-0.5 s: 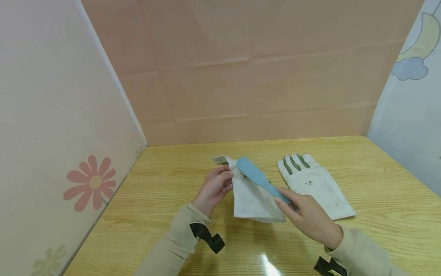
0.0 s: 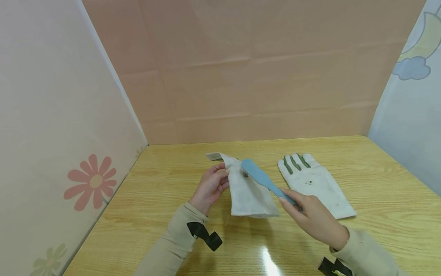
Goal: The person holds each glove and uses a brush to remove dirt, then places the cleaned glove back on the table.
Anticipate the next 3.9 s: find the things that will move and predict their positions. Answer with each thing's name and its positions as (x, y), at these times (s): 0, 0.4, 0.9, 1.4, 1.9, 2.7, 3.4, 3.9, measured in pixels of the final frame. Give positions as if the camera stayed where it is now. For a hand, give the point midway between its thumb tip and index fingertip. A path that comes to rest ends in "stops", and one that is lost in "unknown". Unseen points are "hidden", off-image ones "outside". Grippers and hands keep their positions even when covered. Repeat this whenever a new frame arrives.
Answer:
white work glove with green finger sides: (247, 192) (246, 192) (243, 189) (243, 189) (242, 189) (240, 186) (228, 196) hidden
light blue brush: (269, 183) (269, 182) (271, 184) (272, 184) (284, 191) (291, 188) (294, 185) hidden
brown dirt clump: (245, 174) (247, 174) (246, 175) (247, 175) (257, 180) (282, 212) stops
left hand: (232, 170) (231, 170) (228, 169) (228, 169) (228, 169) (225, 168) (214, 184) unknown
right hand: (282, 199) (283, 200) (285, 202) (286, 203) (296, 205) (301, 202) (306, 204) unknown

